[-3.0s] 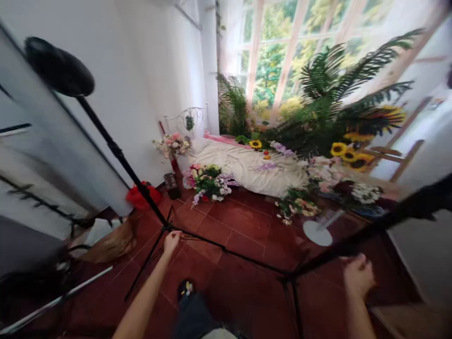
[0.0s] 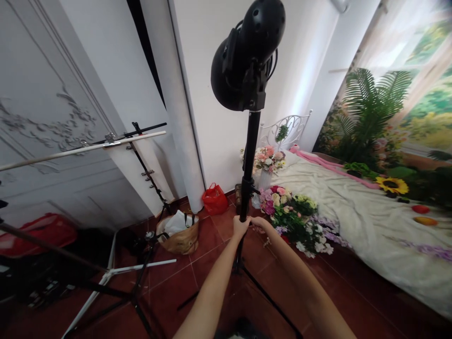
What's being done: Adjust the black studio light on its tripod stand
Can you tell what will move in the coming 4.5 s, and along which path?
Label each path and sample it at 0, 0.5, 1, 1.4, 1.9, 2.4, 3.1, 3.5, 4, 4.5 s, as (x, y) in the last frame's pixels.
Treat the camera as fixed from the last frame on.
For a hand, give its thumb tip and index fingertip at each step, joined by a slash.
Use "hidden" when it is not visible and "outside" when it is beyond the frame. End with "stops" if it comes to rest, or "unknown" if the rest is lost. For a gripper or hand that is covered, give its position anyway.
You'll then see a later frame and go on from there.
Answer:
round black studio light on tripod stand: (245, 59) (246, 61) (246, 62) (245, 64) (245, 64) (246, 62) (242, 48) (238, 113) (244, 142) (241, 143)
right hand: (247, 214)/(251, 223) (248, 209)/(248, 208) (248, 219)/(249, 221) (255, 230)/(249, 223) (254, 225)/(249, 223) (237, 195)/(240, 191) (237, 186)/(239, 188) (237, 210)/(238, 209) unknown

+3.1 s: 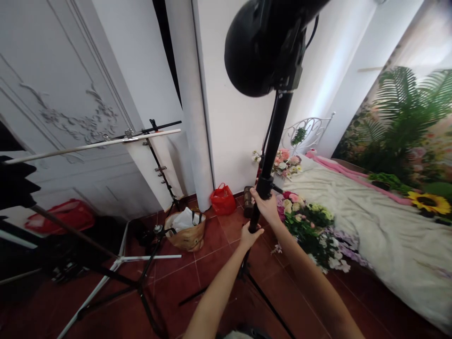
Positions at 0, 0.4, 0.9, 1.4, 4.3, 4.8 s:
round black studio light on tripod stand: (268, 42) (257, 113) (261, 144) (257, 145) hidden (258, 144)
right hand: (251, 191)/(253, 192) (249, 215)/(250, 214) unknown

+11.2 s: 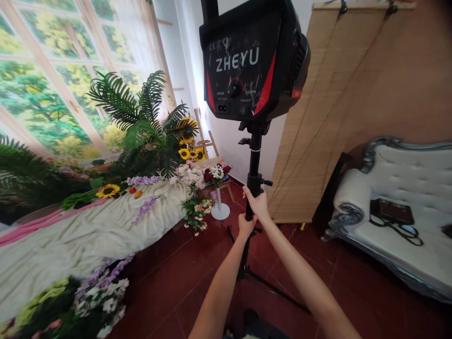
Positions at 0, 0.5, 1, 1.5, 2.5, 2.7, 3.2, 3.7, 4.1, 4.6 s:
black and red ZHEYU studio light on stand: (252, 66) (299, 61) (250, 111) (249, 157) (248, 159) (247, 159) (246, 157) (247, 159) (246, 158) (238, 161)
right hand: (244, 189)/(246, 191) (244, 184)/(244, 186) (244, 197)/(245, 200) (244, 214)/(246, 212) (261, 228)/(261, 224) (263, 226)/(260, 222) (263, 225)/(262, 236) (262, 227)/(263, 231) stops

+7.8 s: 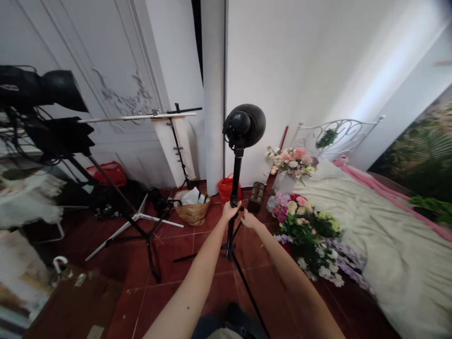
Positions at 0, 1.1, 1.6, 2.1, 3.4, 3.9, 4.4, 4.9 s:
round black studio light on tripod stand: (244, 126) (246, 127) (245, 125) (246, 127) (245, 126) (236, 118) (246, 91) (246, 80)
right hand: (242, 218)/(242, 209) (240, 204)/(241, 211) (242, 209)/(241, 210) (243, 213)/(241, 206) (229, 200)/(231, 197) (228, 200)/(229, 197) (230, 186)/(232, 184) (231, 172)/(233, 170)

